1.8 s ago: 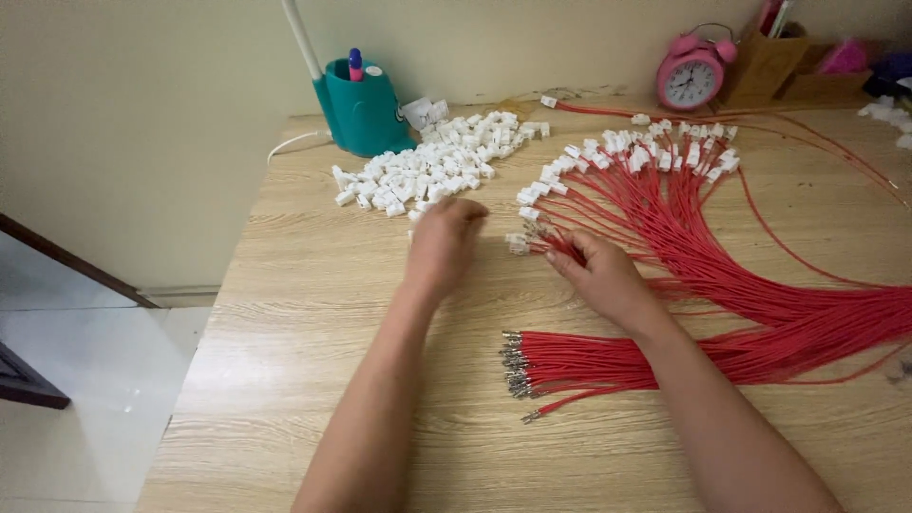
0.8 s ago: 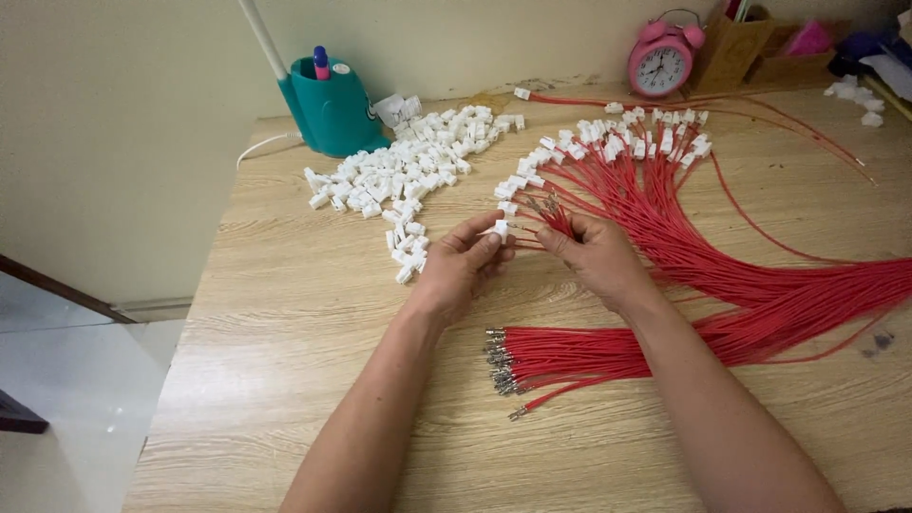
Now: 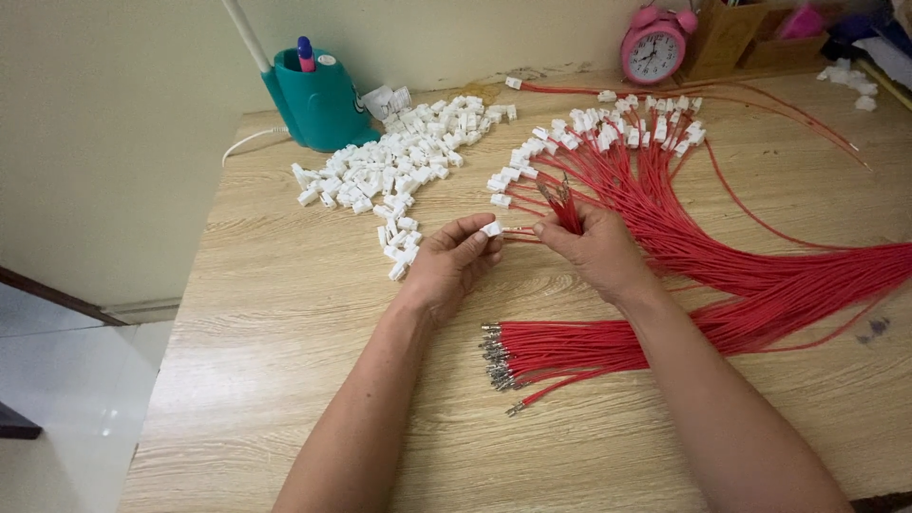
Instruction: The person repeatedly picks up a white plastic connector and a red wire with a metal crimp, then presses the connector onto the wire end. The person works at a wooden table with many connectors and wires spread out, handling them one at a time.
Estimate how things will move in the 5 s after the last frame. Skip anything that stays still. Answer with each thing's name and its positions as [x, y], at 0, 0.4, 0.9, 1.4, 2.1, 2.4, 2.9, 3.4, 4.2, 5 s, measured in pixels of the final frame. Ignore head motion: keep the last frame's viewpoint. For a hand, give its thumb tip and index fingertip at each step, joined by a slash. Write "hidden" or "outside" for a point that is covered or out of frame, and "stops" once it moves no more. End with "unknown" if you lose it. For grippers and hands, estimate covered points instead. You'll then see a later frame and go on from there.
small bunch of red wires: [566, 212] [563, 217] [560, 223] [555, 225] [551, 228] [560, 206] [535, 231] [542, 217] [529, 244] [534, 232]
white plastic connector: [492, 228] [494, 231] [494, 232] [501, 239] [505, 233] [494, 231] hidden hidden [489, 268] hidden
left hand: [487, 237]/[491, 219] [487, 239]/[493, 222] [487, 240]/[494, 222] [494, 243]/[500, 225] [497, 236]/[504, 221] [490, 234]/[491, 215] [502, 225]/[503, 216] [492, 225]/[498, 228] [429, 236]/[432, 225] [468, 244]/[471, 230]
right hand: [534, 229]/[543, 226] [533, 240]/[539, 231] [531, 241]/[537, 236] [527, 243]/[533, 239] [525, 237]/[533, 244] [540, 223]/[539, 232] [516, 239]/[522, 246] [531, 225]/[533, 246] [516, 257]/[522, 264] [522, 243]/[532, 257]

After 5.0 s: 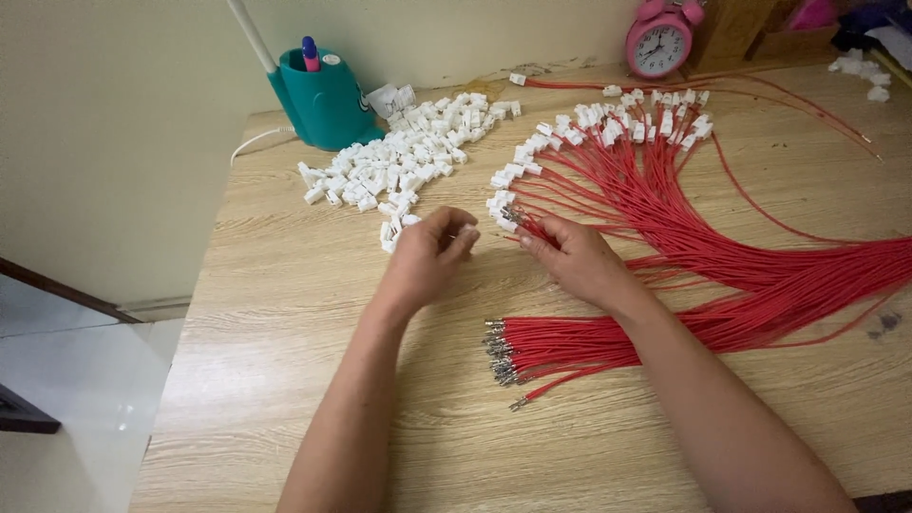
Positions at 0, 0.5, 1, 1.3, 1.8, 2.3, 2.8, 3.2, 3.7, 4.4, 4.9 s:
white plastic connector: [467, 229] [476, 232] [483, 235] [481, 233] [484, 236] [487, 240] [489, 237] [493, 241] stops
left hand: [471, 240]/[473, 227] [492, 240]/[498, 235] [478, 234]/[492, 217] [484, 244]/[486, 209] [487, 247]/[486, 210] [487, 252]/[492, 216] [491, 249]/[494, 223] [498, 254]/[499, 230] [503, 255]/[505, 231] stops
right hand: [524, 239]/[534, 252] [520, 239]/[525, 245] [522, 232]/[522, 234] [522, 237]/[528, 242] [526, 247]/[531, 248] [525, 251]/[529, 248] [518, 249]/[531, 255] [520, 251]/[539, 261] [522, 251]/[530, 252] [524, 247]/[533, 251] [522, 245]/[524, 251]

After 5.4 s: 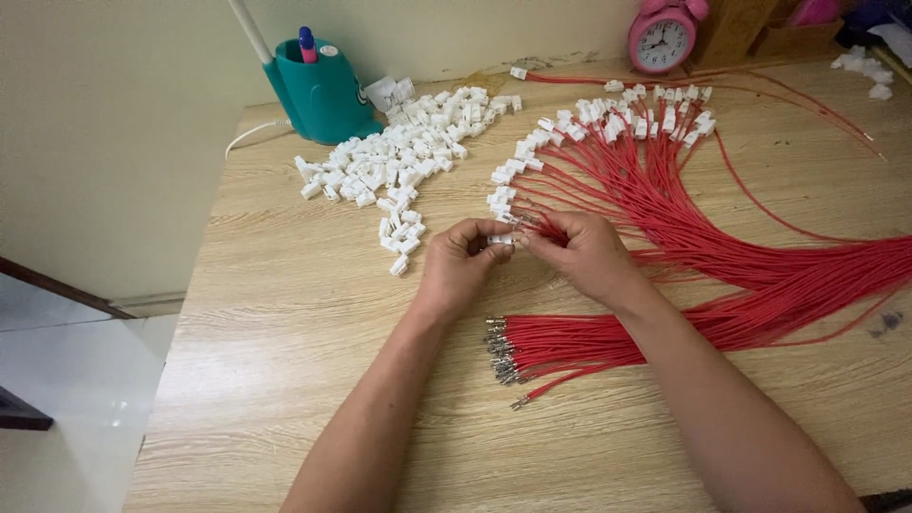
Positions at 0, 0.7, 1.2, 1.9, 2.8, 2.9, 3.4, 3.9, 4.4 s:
small bunch of red wires: [543, 227] [542, 233] [542, 227] [535, 227] [538, 218] [538, 219] [542, 223] [547, 220] [530, 241]
white plastic connector: [500, 239] [504, 245] [499, 237] [505, 235] hidden hidden hidden hidden [487, 258]
left hand: [514, 250]/[507, 225] [522, 256]/[516, 233] [508, 251]/[508, 226] [506, 233]/[498, 206] [497, 225]/[502, 229] [497, 227]/[502, 231] [508, 234]/[509, 235] [502, 232]/[501, 234] [420, 197]/[427, 201]

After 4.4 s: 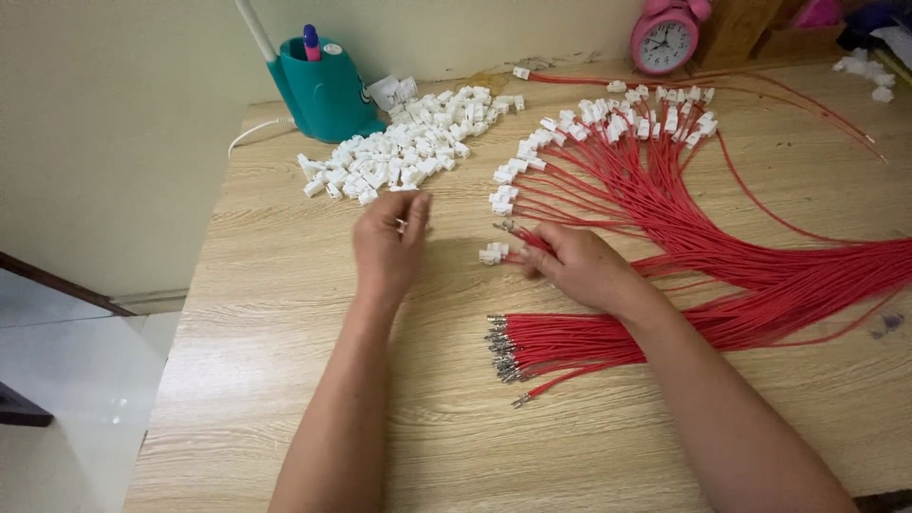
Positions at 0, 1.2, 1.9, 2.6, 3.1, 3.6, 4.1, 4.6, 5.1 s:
small bunch of red wires: [533, 239] [533, 228] [548, 216] [546, 219] [548, 219] [545, 227] [546, 229] [545, 229] [553, 226]
white plastic connector: hidden hidden [464, 224] [489, 234] stops
handful of white connectors: hidden [451, 228] [444, 222] [436, 216] stops
left hand: [424, 195]/[431, 200] [484, 268]/[458, 215] [481, 230]/[478, 214] [491, 242]/[496, 225] [493, 242]/[496, 226] [499, 245]/[502, 230] stops
right hand: [525, 249]/[531, 254] [530, 243]/[540, 243] [536, 231]/[543, 242] [530, 228]/[539, 235] [532, 232]/[541, 238] [530, 238]/[536, 247] [531, 238]/[539, 248] [530, 236]/[542, 248] [538, 237]/[546, 245]

